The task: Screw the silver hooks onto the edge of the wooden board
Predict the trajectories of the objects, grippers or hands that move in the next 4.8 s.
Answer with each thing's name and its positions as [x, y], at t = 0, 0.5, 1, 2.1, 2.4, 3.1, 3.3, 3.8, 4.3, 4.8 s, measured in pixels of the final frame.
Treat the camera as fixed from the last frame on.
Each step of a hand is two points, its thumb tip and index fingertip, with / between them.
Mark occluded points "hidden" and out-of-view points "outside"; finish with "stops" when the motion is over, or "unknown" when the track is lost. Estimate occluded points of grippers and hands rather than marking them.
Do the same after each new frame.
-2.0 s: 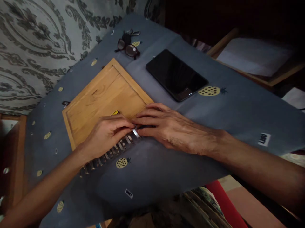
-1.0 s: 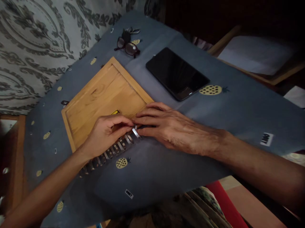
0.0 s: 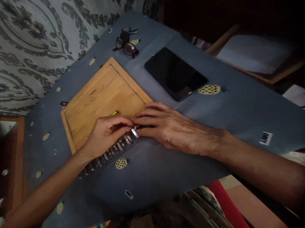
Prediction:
left hand: [131, 126]/[134, 127] [133, 126]/[136, 128] [130, 127]/[132, 128] [131, 127]/[134, 127] [131, 126]/[134, 127] [132, 126]/[136, 130] [131, 126]/[136, 131] [132, 128]/[137, 129] [119, 133]/[120, 126] [138, 138]/[127, 121]

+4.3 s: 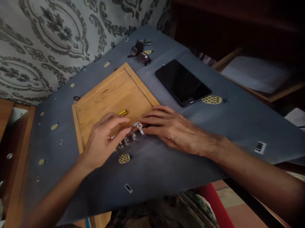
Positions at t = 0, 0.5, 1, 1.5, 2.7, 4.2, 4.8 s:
left hand: [128, 127]/[130, 122] [143, 136]/[136, 118] [142, 134]/[136, 119] [142, 136]/[135, 121] [142, 136]/[135, 120] [141, 135]/[134, 122] [141, 135]/[133, 122]
right hand: [154, 130]/[140, 134] [153, 130]/[139, 134] [151, 130]/[139, 135] [153, 128]/[149, 128] [161, 127]/[153, 134] [145, 128]/[137, 131] [143, 127]/[139, 130]

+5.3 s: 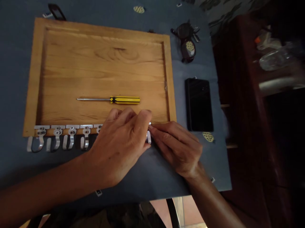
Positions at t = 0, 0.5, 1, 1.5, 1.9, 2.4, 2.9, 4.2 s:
left hand: [141, 138]/[147, 127] [142, 138]/[148, 125] [142, 136]/[150, 121] stops
right hand: [153, 133]/[146, 132] [152, 134]/[145, 132] [150, 132]/[144, 131] [154, 134]/[149, 124] [158, 142]/[156, 137] [155, 135]/[146, 129] [152, 132]/[145, 132] [150, 132]/[144, 127]

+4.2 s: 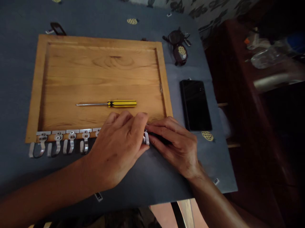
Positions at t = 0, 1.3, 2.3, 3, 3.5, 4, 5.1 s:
yellow and black screwdriver: [107, 104] [107, 104] [107, 104] [120, 102] hidden [168, 117] [170, 122]
left hand: [141, 139]/[146, 122] [139, 139]/[147, 120] [103, 103]/[105, 96] [123, 103]/[123, 103] unknown
right hand: [148, 134]/[142, 129] [155, 143]/[146, 137] [154, 140]/[142, 139] [153, 138]/[143, 138] [155, 140]/[144, 139] stops

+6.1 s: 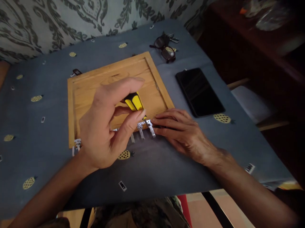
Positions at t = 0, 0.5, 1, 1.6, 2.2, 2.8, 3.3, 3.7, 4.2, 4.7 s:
yellow and black screwdriver: [138, 106] [139, 107] [139, 108] [162, 106] [176, 111] [180, 110] [176, 113] [181, 112] [172, 113] [169, 112]
left hand: [141, 113]/[156, 79] [142, 112]/[160, 81] [141, 111]/[158, 84] [155, 108]/[188, 80] [167, 109]/[187, 81] [166, 111]/[197, 81] [163, 109]/[192, 84] [165, 112]/[202, 89] [162, 116]/[184, 96] [159, 116]/[177, 97]
right hand: [160, 132]/[150, 134] [159, 131]/[149, 134] [159, 131]/[151, 132] [160, 132]/[150, 131] [161, 133]/[150, 133] [160, 132]/[150, 133] [161, 132]/[150, 131] [161, 130]/[151, 131] [155, 138]/[149, 131] [156, 138]/[149, 130]

